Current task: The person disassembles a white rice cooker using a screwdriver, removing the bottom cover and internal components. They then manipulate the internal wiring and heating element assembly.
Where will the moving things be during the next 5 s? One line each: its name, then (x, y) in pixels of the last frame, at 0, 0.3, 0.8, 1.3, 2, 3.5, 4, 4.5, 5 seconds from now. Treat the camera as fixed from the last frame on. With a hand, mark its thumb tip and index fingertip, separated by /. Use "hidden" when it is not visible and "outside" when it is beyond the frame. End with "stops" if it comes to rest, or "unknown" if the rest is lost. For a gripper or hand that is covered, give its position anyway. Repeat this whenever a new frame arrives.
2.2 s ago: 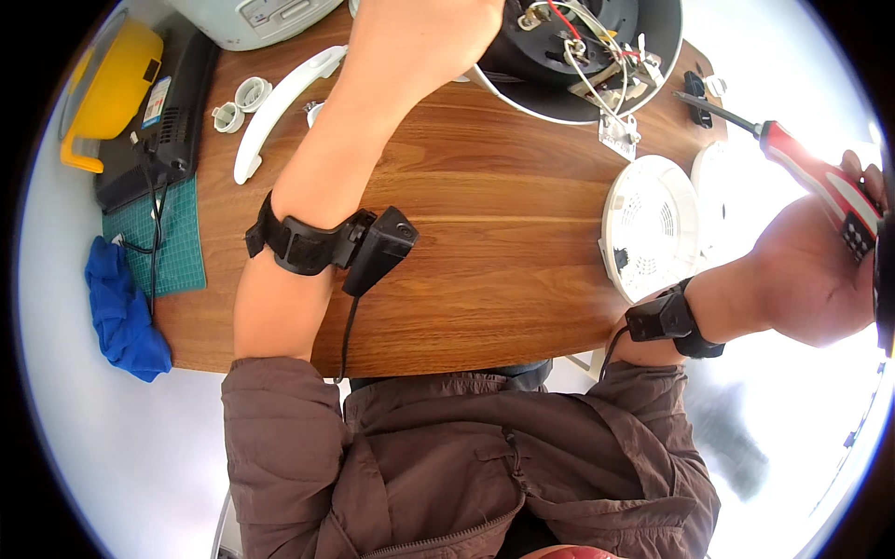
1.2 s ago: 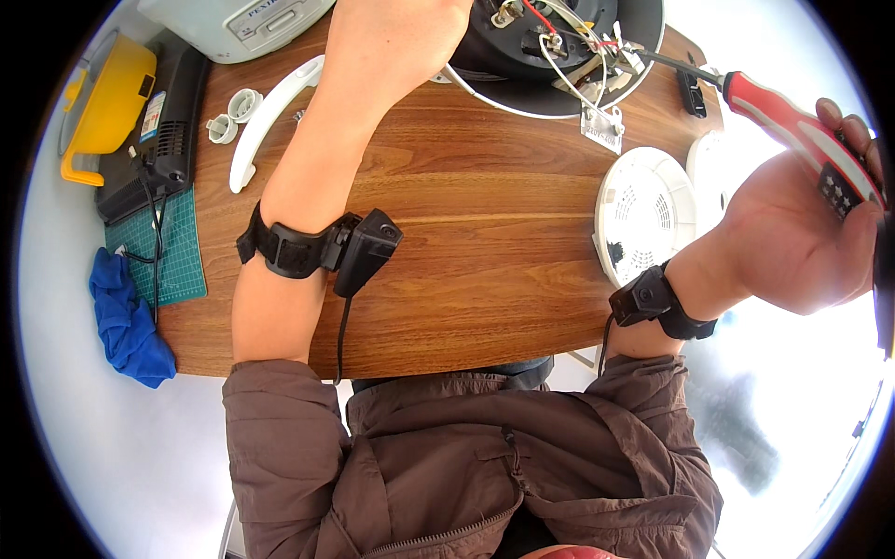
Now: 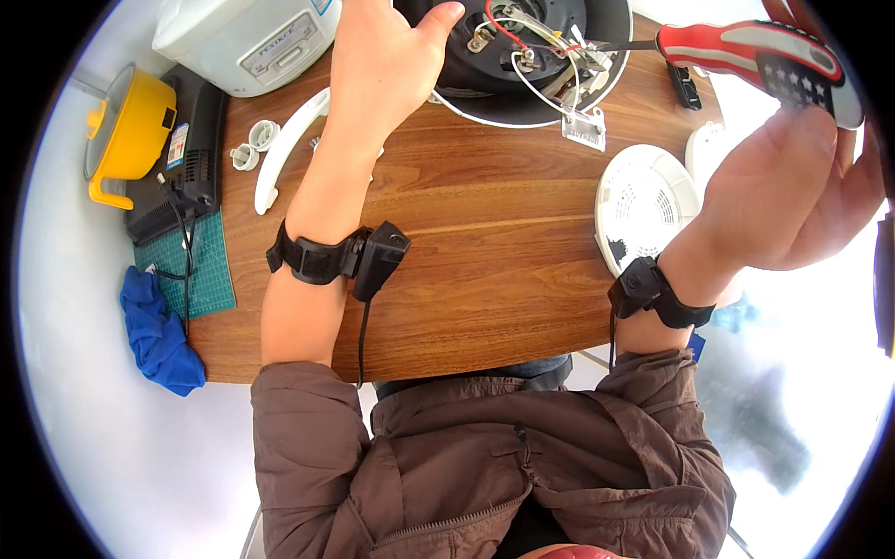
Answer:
stars-and-stripes screwdriver: (720, 49) (720, 50) (737, 71) (761, 88) (774, 99) (760, 90) stops
open white rice cooker body: (520, 50) (519, 50) (518, 52) (517, 53) (492, 27) (504, 15) stops
small silver screw: (583, 46) (587, 46) (600, 53) (627, 57) (629, 62) (615, 72) hidden hidden hidden
left hand: (443, 6)/outside (445, 6)/outside (444, 5)/outside (446, 6)/outside outside (601, 94)/(600, 69) (274, 121)/(274, 115) (309, 185)/(304, 178) (373, 118)/(369, 88)

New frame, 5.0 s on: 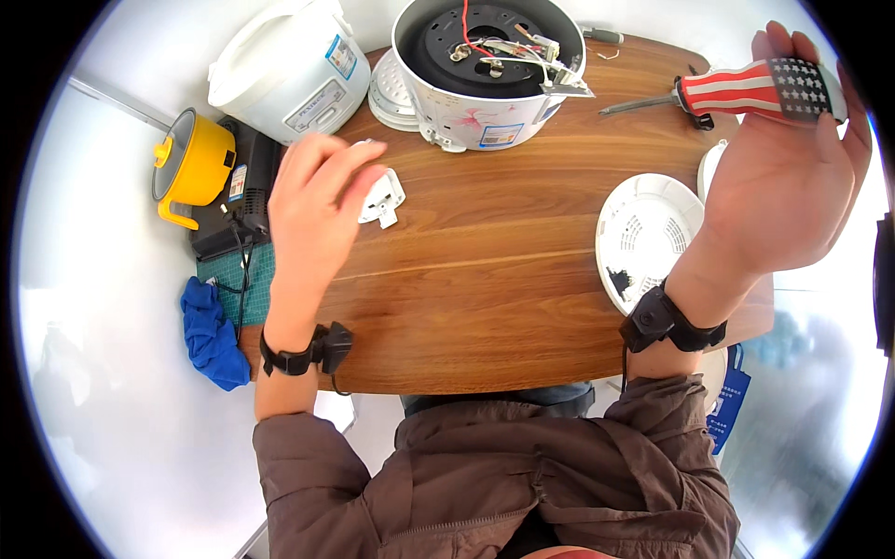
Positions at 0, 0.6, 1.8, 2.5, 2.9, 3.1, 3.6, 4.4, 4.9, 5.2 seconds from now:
stars-and-stripes screwdriver: (727, 91) (724, 110) (728, 116) (749, 165) (766, 169) (747, 159) (678, 131) (683, 109) (595, 134) (666, 100)
open white rice cooker body: (487, 70) (487, 70) (519, 129) (505, 136) stops
metal plate with white wires: (568, 89) (568, 89) (499, 178) (494, 99) (497, 97) (475, 85) (396, 110) (400, 108) (349, 91) (335, 85)
left hand: (382, 173)/(374, 151) (484, 126)/(491, 126) (480, 164)/(475, 154) (452, 115)/(446, 108) (451, 121)/(440, 107) (425, 124)/(420, 108) (359, 125)/(392, 111) (371, 124)/(393, 107) (326, 112)/(359, 93) (313, 105)/(343, 93)

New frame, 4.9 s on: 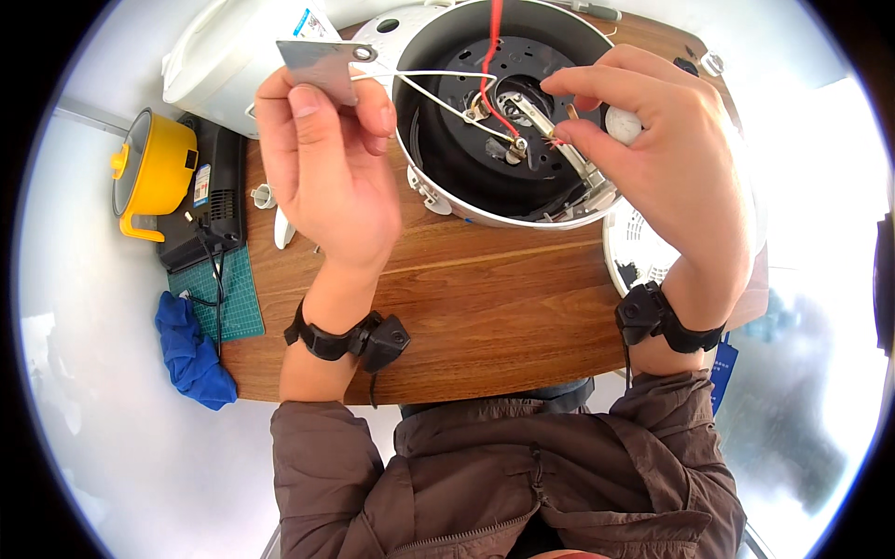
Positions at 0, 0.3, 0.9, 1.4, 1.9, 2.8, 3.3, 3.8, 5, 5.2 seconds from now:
stars-and-stripes screwdriver: (624, 123) (712, 95) (770, 155) (673, 143) (651, 133) (645, 118) (637, 86) (628, 72) (591, 90) (587, 92)
metal plate with white wires: (323, 67) (303, 60) (321, 67) (403, 43) (388, 43) (405, 38) stops
left hand: (293, 96)/(335, 69) (276, 88)/(315, 70) (307, 85)/(333, 80) (394, 72)/(389, 69) (392, 75)/(381, 59) (484, 146)/(490, 126) (471, 128)/(480, 119) (467, 122)/(477, 110) (478, 137)/(485, 122) (483, 138)/(488, 126)
right hand: (575, 124)/(561, 85) (637, 62)/(641, 37) unknown

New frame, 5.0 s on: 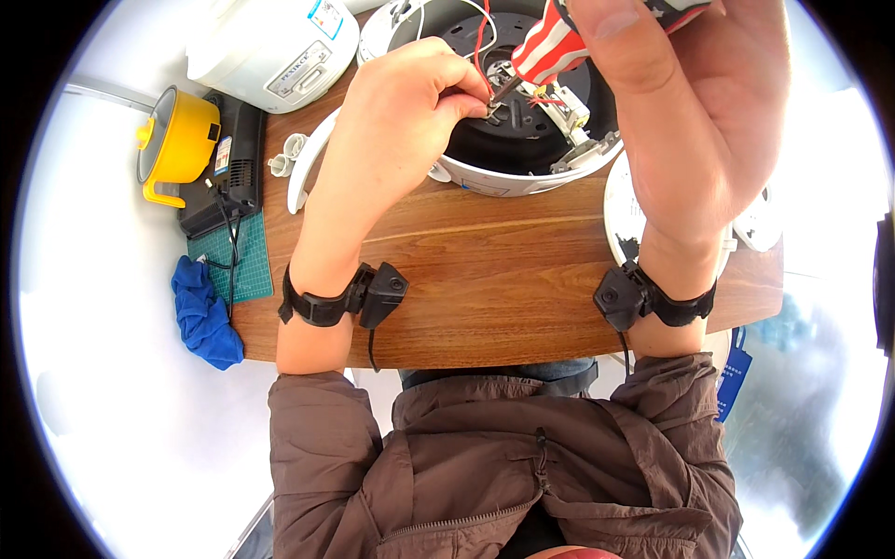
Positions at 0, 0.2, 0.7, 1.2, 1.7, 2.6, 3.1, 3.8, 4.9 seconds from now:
stars-and-stripes screwdriver: (557, 45) (553, 47) (524, 53) (529, 59) hidden hidden hidden hidden hidden
right hand: (686, 39)/(640, 9) (671, 45)/(628, 17) (649, 52)/(613, 31) (644, 47)/(610, 24) unknown

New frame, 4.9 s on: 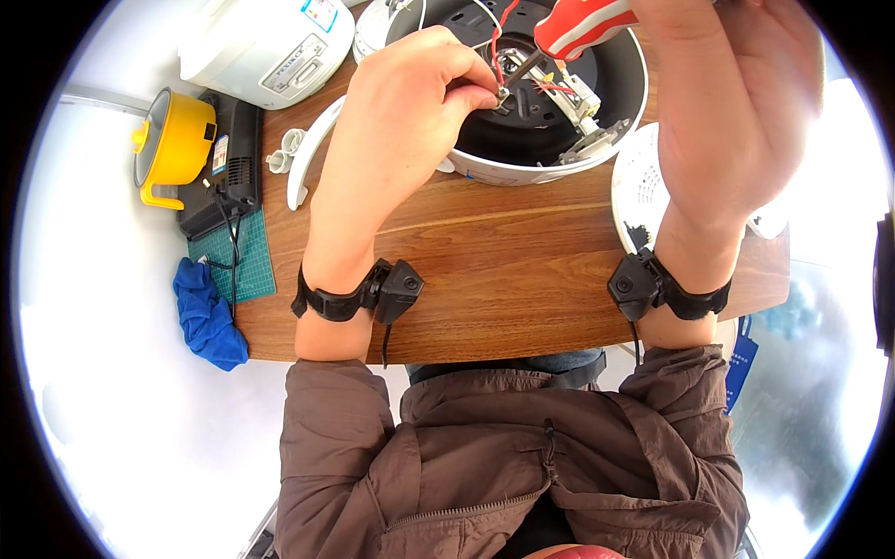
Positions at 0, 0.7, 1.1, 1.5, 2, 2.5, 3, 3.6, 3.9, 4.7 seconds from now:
stars-and-stripes screwdriver: hidden (644, 112) (551, 95) (546, 71) (546, 60) (544, 61) (584, 55) (589, 57) (582, 62) (581, 50)
small terminal screw: hidden (516, 88) (527, 78) hidden hidden hidden (539, 70) hidden hidden (544, 66)
left hand: (482, 94)/(483, 84) (484, 89)/(483, 79) (485, 78)/(485, 69) (486, 77)/(491, 71) (485, 82)/(488, 76) (486, 80)/(489, 72) (489, 81)/(492, 73) (492, 81)/(493, 77) (498, 84)/(496, 83) (497, 89)/(500, 87)

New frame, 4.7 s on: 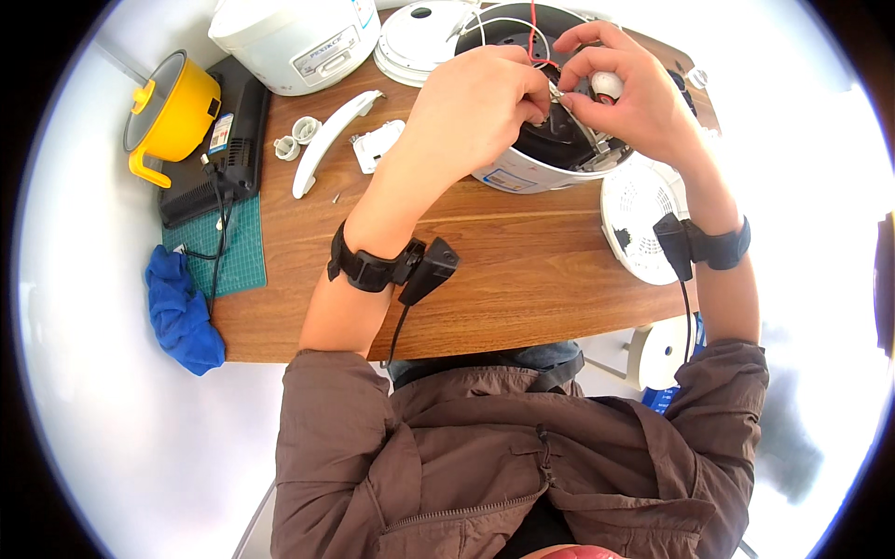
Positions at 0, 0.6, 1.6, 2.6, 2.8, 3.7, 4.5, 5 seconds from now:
stars-and-stripes screwdriver: (606, 88) (623, 86) (613, 96) (595, 172) (592, 174) (675, 140) (592, 40) (588, 39)
small terminal screw: (557, 95) (566, 84) (543, 71) (545, 59) (514, 67) (403, 110) hidden hidden
left hand: (535, 107)/(536, 106) (524, 109)/(524, 103) (523, 78)/(530, 67) (519, 64)/(530, 37) (458, 38)/(463, 24) (378, 78)/(390, 71) (484, 75)/(490, 64) (495, 84)/(491, 78)
right hand: (575, 97)/(577, 90) (588, 90)/(589, 79) (552, 70)/(553, 63) (555, 57)/(522, 61) (555, 54)/(514, 44) (770, 47)/(737, 3) (659, 0)/outside outside

